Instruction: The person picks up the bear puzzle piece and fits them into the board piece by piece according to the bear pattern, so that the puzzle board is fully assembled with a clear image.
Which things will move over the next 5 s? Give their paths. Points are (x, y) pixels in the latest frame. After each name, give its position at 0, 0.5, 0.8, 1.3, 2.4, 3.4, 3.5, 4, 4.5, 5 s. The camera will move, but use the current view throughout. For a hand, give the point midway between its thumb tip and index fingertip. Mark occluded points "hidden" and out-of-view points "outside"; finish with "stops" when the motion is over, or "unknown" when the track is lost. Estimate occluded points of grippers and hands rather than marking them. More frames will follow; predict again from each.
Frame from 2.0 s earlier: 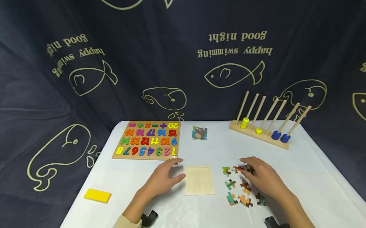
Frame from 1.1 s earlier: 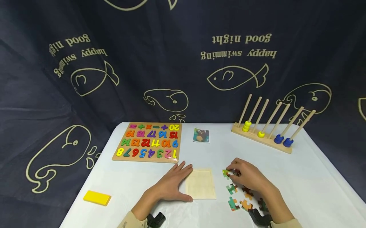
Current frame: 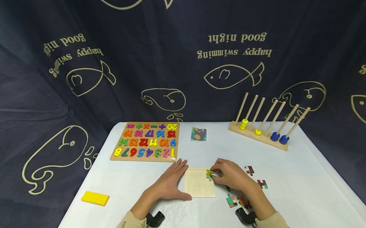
yellow-green corner puzzle piece: (209, 174) (202, 175) (202, 175) (196, 174) (192, 173) stops
bear face puzzle piece: (238, 171) (238, 171) (238, 171) (238, 171) (238, 171) (235, 171) (235, 171) (235, 169) (232, 169) (220, 169)
right hand: (212, 176) (204, 177) (205, 179) (201, 180) (207, 176) (238, 167) (238, 169) (237, 171) (233, 172) (222, 170)

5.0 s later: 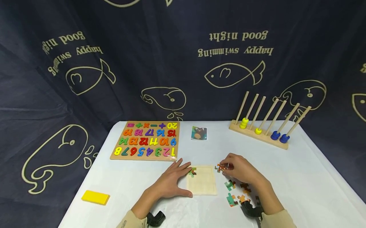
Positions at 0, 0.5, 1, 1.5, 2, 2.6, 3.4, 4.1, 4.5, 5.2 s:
bear face puzzle piece: (221, 168) (209, 170) (201, 171) stops
right hand: (223, 170) (210, 172) (203, 174) stops

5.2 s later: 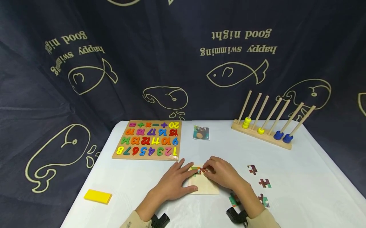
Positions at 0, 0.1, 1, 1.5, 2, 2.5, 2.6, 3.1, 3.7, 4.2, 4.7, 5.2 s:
dark brown corner puzzle piece: (252, 169) (252, 169) (253, 169) (253, 169) (249, 168) (235, 167) (232, 167) (217, 169) (211, 171) stops
right hand: (204, 172) (204, 172) (253, 170) (253, 171) (248, 170) (234, 170) (231, 170) (215, 171) (209, 174) stops

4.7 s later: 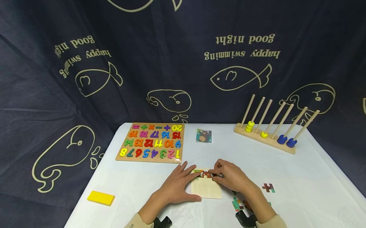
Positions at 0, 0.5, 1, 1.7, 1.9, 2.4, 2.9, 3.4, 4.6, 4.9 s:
green and brown edge puzzle piece: (236, 189) (236, 189) (236, 189) (235, 189) (235, 188) (221, 184) (205, 183) (201, 181) stops
right hand: (212, 177) (212, 176) (219, 169) (236, 192) (236, 191) (221, 187) (206, 185) (206, 180) stops

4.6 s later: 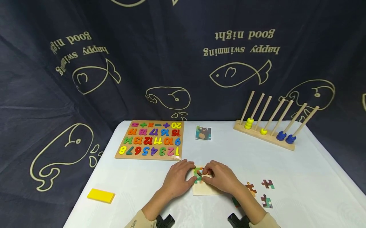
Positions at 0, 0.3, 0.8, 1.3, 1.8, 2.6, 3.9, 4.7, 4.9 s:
brown and orange bear body puzzle piece: (251, 188) (251, 188) (251, 188) (251, 188) (251, 189) (236, 179) (207, 179) stops
right hand: (204, 178) (205, 178) (208, 175) (234, 173) (250, 191) (235, 181) (209, 177) stops

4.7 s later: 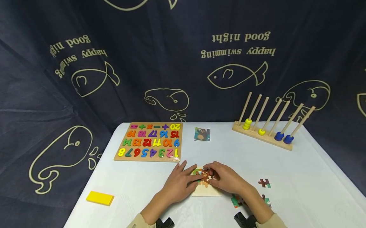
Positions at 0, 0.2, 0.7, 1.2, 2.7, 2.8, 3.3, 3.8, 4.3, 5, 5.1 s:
dark brown and teal edge puzzle piece: (264, 183) (264, 183) (264, 183) (264, 183) (259, 181) (257, 179) (242, 178) (224, 178) (213, 180) stops
right hand: (207, 176) (206, 177) (207, 177) (212, 170) (260, 183) (257, 182) (242, 180) (224, 180) (213, 181) (214, 177) (214, 177)

